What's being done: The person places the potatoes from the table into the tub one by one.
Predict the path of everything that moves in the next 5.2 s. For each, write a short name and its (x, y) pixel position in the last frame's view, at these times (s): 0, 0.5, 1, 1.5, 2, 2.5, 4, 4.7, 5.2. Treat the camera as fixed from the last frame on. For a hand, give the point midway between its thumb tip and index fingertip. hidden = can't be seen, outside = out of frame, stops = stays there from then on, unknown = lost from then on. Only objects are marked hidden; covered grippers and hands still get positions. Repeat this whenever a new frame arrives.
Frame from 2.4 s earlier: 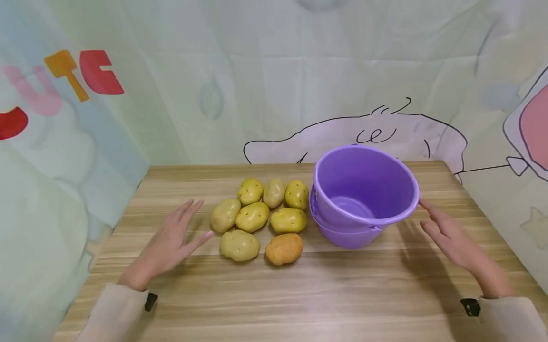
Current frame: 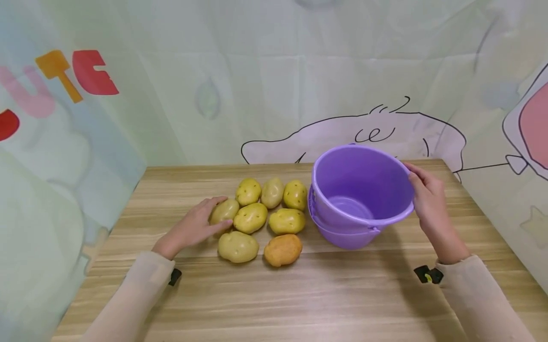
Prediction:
pale yellow potato: (223, 214) (223, 214) (221, 212) (220, 208) (222, 204) (228, 198) (268, 178) (296, 170) (313, 165)
left hand: (220, 207) (219, 207) (217, 205) (216, 202) (218, 197) (224, 192) (263, 173) (291, 166) (307, 160)

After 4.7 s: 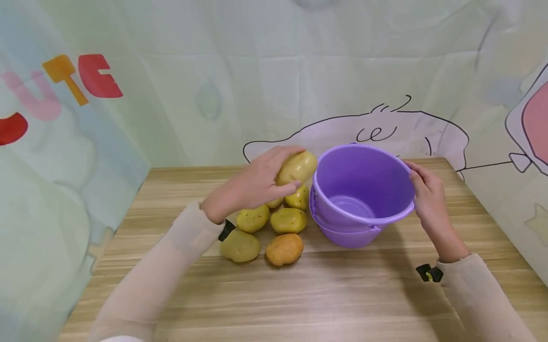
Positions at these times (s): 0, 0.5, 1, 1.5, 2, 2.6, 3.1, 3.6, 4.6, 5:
pale yellow potato: (296, 169) (313, 164) (329, 163) (343, 165) (346, 170) (344, 175) (341, 208) stops
left hand: (291, 165) (307, 160) (323, 160) (337, 163) (340, 168) (337, 169) (333, 167) (325, 166) (291, 170) (279, 180)

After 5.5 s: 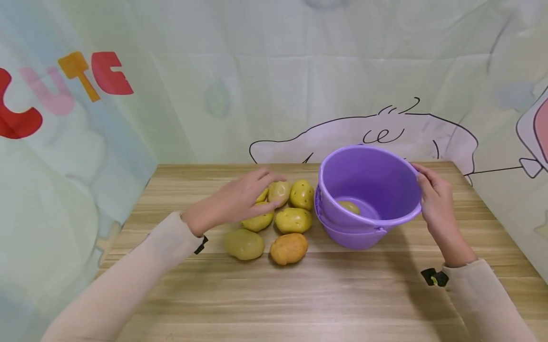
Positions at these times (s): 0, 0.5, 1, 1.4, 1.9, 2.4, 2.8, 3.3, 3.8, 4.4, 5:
left hand: (272, 191) (258, 207) (253, 223) (248, 231) (245, 237) (244, 241) stops

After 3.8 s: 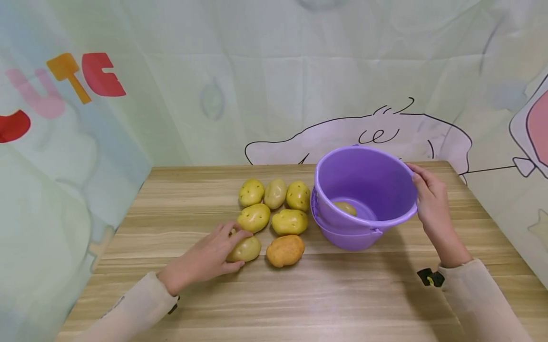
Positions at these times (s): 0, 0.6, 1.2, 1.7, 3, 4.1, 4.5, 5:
pale yellow potato: (244, 248) (243, 248) (245, 248) (246, 242) (268, 214) (290, 197) (296, 189) (306, 185)
left hand: (239, 246) (238, 246) (241, 245) (241, 240) (261, 212) (281, 195) (289, 189) (299, 184)

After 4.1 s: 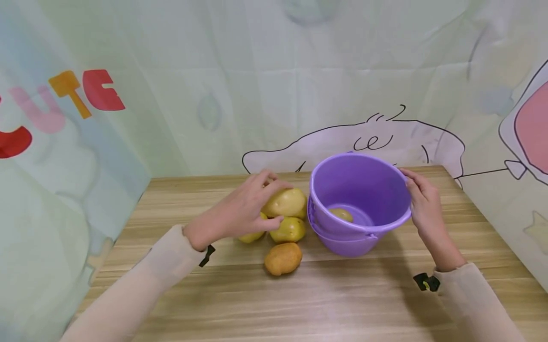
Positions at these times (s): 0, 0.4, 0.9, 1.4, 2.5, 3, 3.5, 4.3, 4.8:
pale yellow potato: (285, 203) (291, 195) (301, 191) (315, 186) (336, 184) (342, 187) (343, 190) (343, 209) (343, 209)
left hand: (277, 202) (284, 195) (294, 190) (308, 186) (327, 183) (333, 186) (335, 189) (331, 187) (319, 184)

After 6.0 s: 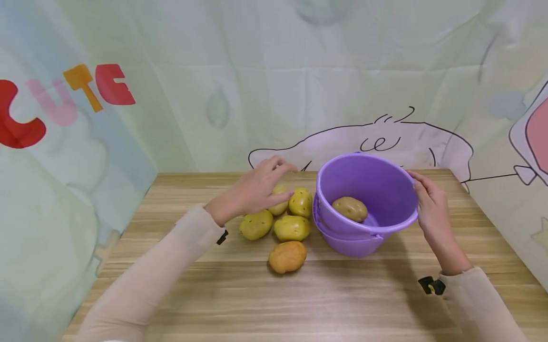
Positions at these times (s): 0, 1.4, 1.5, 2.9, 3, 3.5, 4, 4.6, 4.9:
left hand: (285, 182) (260, 209) (260, 211) (259, 222) stops

